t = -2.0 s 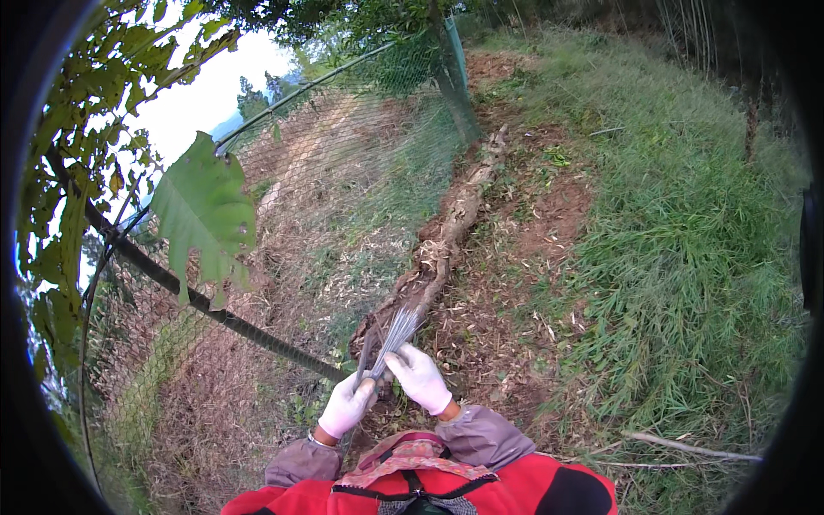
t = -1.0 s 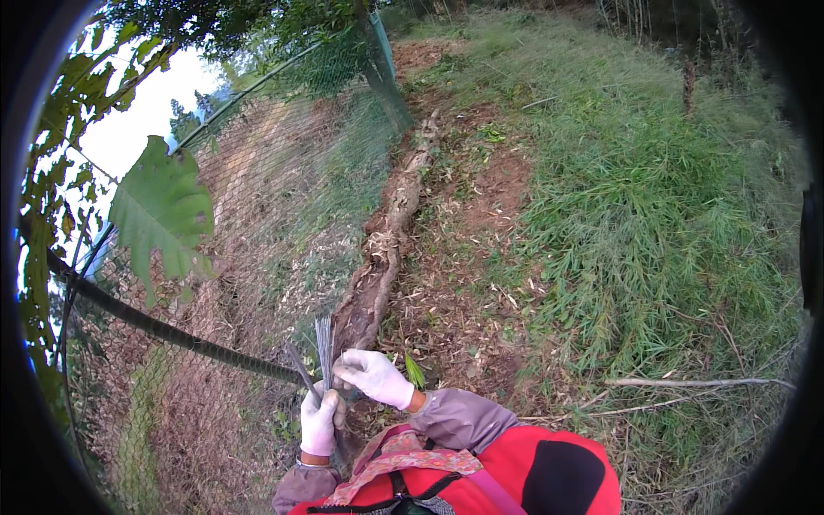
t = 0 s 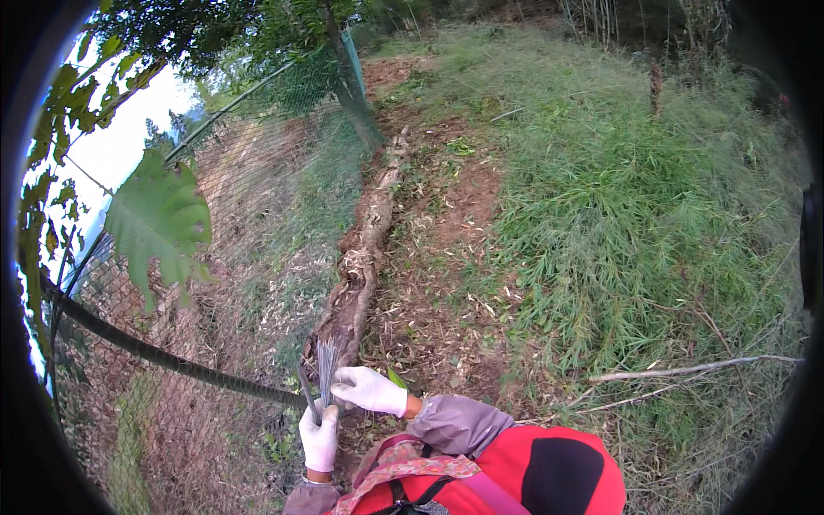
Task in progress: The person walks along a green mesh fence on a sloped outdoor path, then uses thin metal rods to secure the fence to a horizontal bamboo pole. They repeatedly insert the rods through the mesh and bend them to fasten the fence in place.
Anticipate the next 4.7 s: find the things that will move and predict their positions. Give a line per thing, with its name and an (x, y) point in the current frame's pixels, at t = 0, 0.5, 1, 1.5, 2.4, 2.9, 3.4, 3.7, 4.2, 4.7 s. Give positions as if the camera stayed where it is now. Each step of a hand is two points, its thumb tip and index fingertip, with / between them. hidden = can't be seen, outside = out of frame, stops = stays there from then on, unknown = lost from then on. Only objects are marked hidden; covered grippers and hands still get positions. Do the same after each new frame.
bundle of thin grey metal rods: (326, 407) (333, 406) (338, 410) (335, 408) (352, 409) (362, 406) (358, 406) (364, 409) (354, 405) (356, 410)
left hand: (332, 407)/(335, 407) (335, 407)/(336, 399) (340, 408)/(338, 395) (338, 408)/(342, 402) (351, 412)/(363, 413) (356, 404)/(362, 411) (353, 406)/(361, 414) (368, 413)/(367, 412) (352, 405)/(360, 401) (353, 410)/(360, 415)
right hand: (331, 387)/(337, 396) (334, 386)/(342, 400) (348, 390)/(353, 408) (342, 389)/(346, 393) (358, 376)/(340, 376) (363, 357)/(357, 370) (360, 354)/(350, 360) (374, 346)/(392, 373) (367, 370)/(344, 360) (358, 389)/(340, 371)

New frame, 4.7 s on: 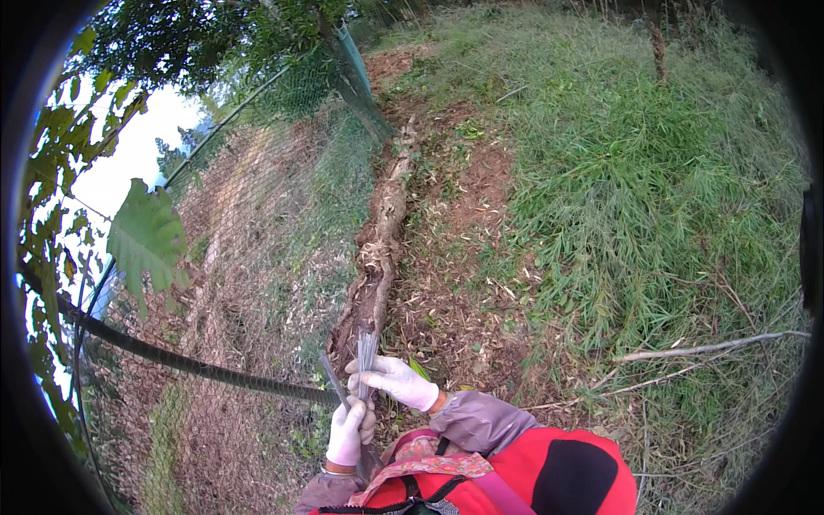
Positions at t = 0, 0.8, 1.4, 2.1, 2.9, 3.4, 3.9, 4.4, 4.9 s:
bundle of thin grey metal rods: (363, 402) (359, 412) (317, 386) (358, 401) (383, 330) (342, 353) (352, 370) (370, 387) (356, 409)
left hand: (360, 402)/(368, 407) (357, 410)/(369, 416) (305, 379)/(320, 380) (341, 388)/(346, 378) (330, 350)/(344, 343) (335, 345)/(343, 342) (341, 357)/(348, 357) (357, 370)/(366, 374) (337, 390)/(347, 395)
right hand: (363, 382)/(347, 364) (358, 381)/(348, 378) (346, 390)/(335, 373) (375, 435)/(382, 440) (389, 367)/(390, 372) (378, 387)/(378, 374) (373, 394)/(374, 390) (386, 401)/(391, 397) (374, 415)/(379, 408)

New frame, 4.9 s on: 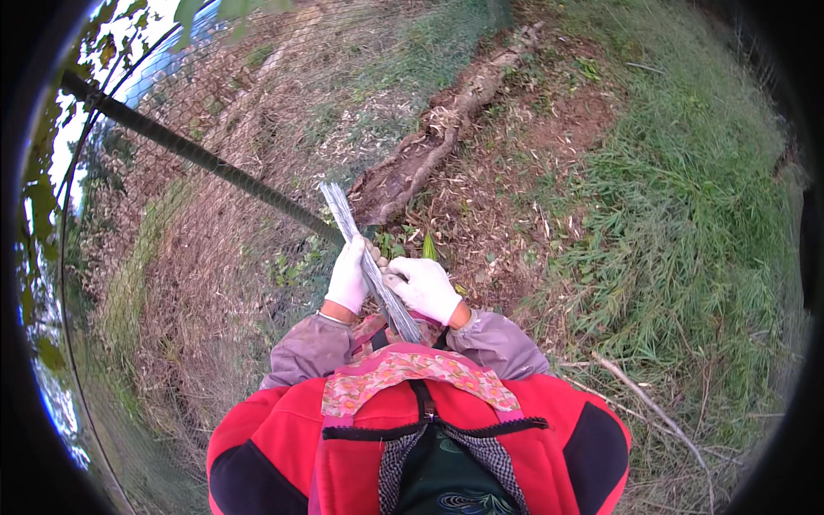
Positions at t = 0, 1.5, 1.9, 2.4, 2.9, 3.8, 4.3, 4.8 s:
bundle of thin grey metal rods: (367, 264) (354, 266) (356, 254) (362, 242) (319, 232) (406, 244) (501, 167) (493, 91)
left hand: (357, 236)/(365, 245) (355, 245)/(359, 247) (353, 241)/(360, 237) (361, 231)/(372, 231) (322, 227)/(329, 230) (416, 248)/(414, 255) (518, 163)/(514, 175) (506, 84)/(501, 90)
right hand: (385, 280)/(393, 275) (389, 278)/(388, 284) (394, 270)/(395, 278) (351, 187)/(349, 191) (327, 201)/(332, 194) (442, 220)/(443, 217) (544, 153)/(545, 159) (520, 68)/(523, 72)

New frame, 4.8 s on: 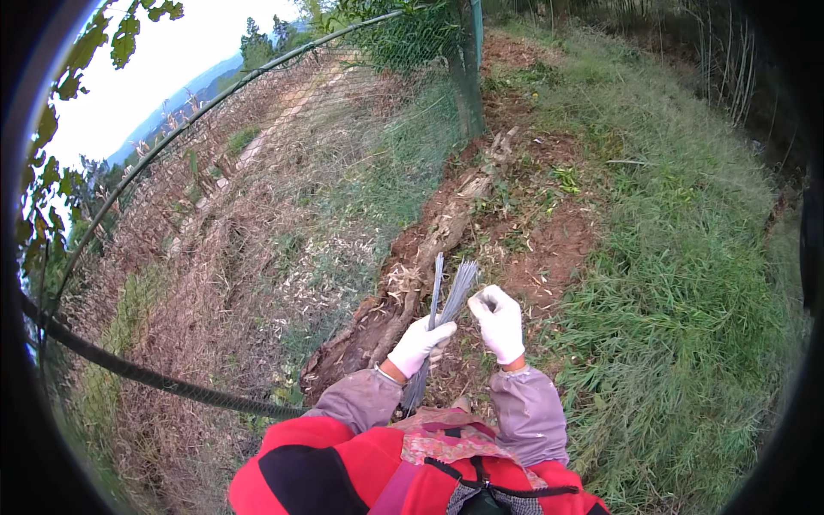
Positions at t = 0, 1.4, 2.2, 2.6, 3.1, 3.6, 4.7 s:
bundle of thin grey metal rods: (435, 335) (437, 306) (412, 292) (441, 262) (371, 204) (352, 114) (325, 38)
single thin metal rod: hidden (514, 189) (457, 280) (490, 268) (475, 141) (435, 66) (357, 49)
left hand: (452, 324)/(445, 331) (451, 301)/(444, 307) (416, 268)/(412, 276) (454, 247)/(451, 255) (384, 193)/(385, 201) (353, 100)/(360, 104) (335, 23)/(334, 30)
right hand: (472, 302)/(477, 305) (527, 173)/(524, 173) (461, 280)/(455, 284) (494, 264)/(486, 269) (475, 140)/(468, 147) (434, 64)/(428, 69) (354, 41)/(347, 44)

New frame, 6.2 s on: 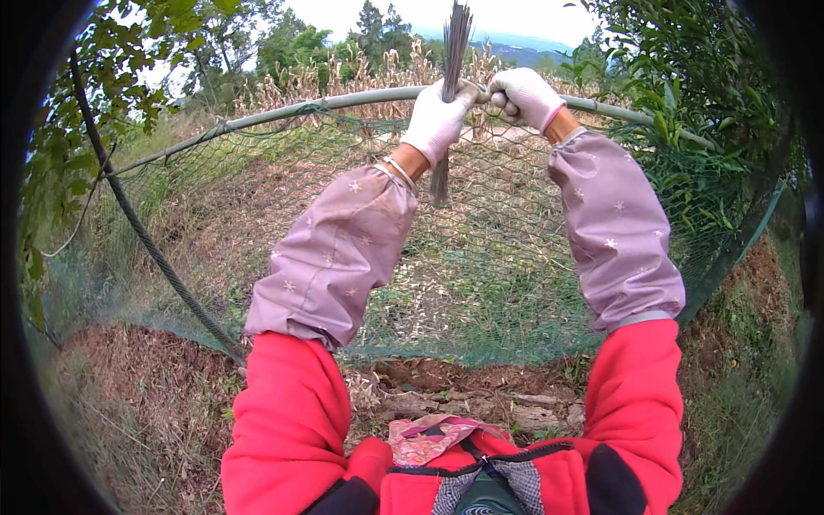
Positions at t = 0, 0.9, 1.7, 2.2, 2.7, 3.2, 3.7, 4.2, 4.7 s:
bundle of thin grey metal rods: (447, 103) (476, 114) (484, 86) (489, 87) (479, 82) (458, 70) (465, 72) (437, 48) (437, 71)
single thin metal rod: (489, 95) (505, 106) (507, 94) (510, 96) (516, 96) (489, 95) (494, 83) (515, 70) (458, 86)
left hand: (476, 91)/(480, 100) (497, 108)/(492, 106) (501, 96)/(498, 90) (501, 99)/(503, 91) (511, 94)/(500, 97) (488, 83)/(488, 91) (485, 90)/(476, 91) (464, 55)/(452, 70) (470, 59)/(473, 70)
right hand: (495, 86)/(491, 95) (495, 89)/(487, 96) (513, 84)/(503, 96) (517, 89)/(505, 98) (529, 94)/(510, 95) (501, 99)/(492, 92) (499, 66)/(494, 70) (519, 59)/(512, 57) (451, 112)/(451, 101)

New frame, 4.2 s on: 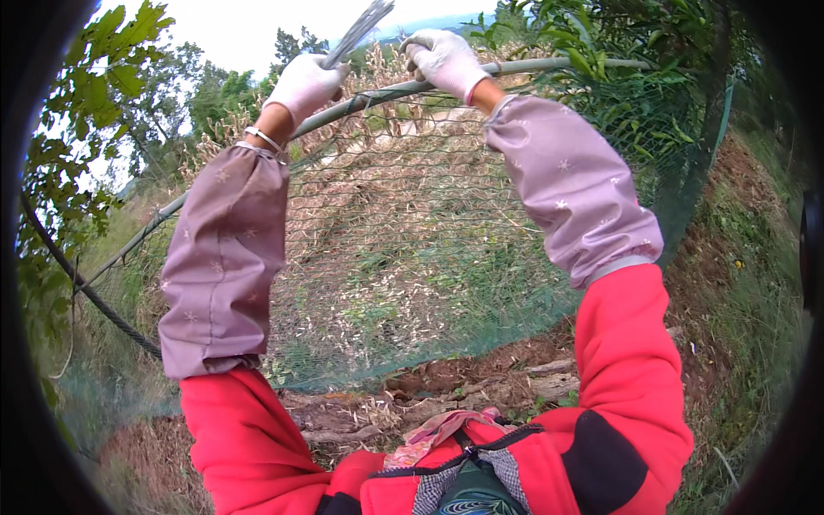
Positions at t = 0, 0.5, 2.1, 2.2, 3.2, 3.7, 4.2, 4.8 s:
bundle of thin grey metal rods: (319, 71) (330, 91) (302, 126) (314, 122) (358, 136) (327, 256) (324, 349) (348, 369)
single thin metal rod: (406, 62) (354, 99) (352, 103) (365, 100) (380, 88) (363, 96) hidden hidden
left hand: (347, 68)/(341, 86) (358, 68)/(367, 76) (316, 83)/(324, 82) (339, 81)/(339, 97) (369, 94)/(374, 109) (322, 222)/(334, 202) (319, 320)/(328, 308) (346, 340)/(356, 330)
right hand: (405, 49)/(399, 49) (353, 128)/(350, 117) (370, 116)/(362, 106) (376, 108)/(370, 103) (386, 89)/(385, 86) (371, 103)/(380, 96) (365, 102)/(373, 93) (366, 98)/(371, 88)

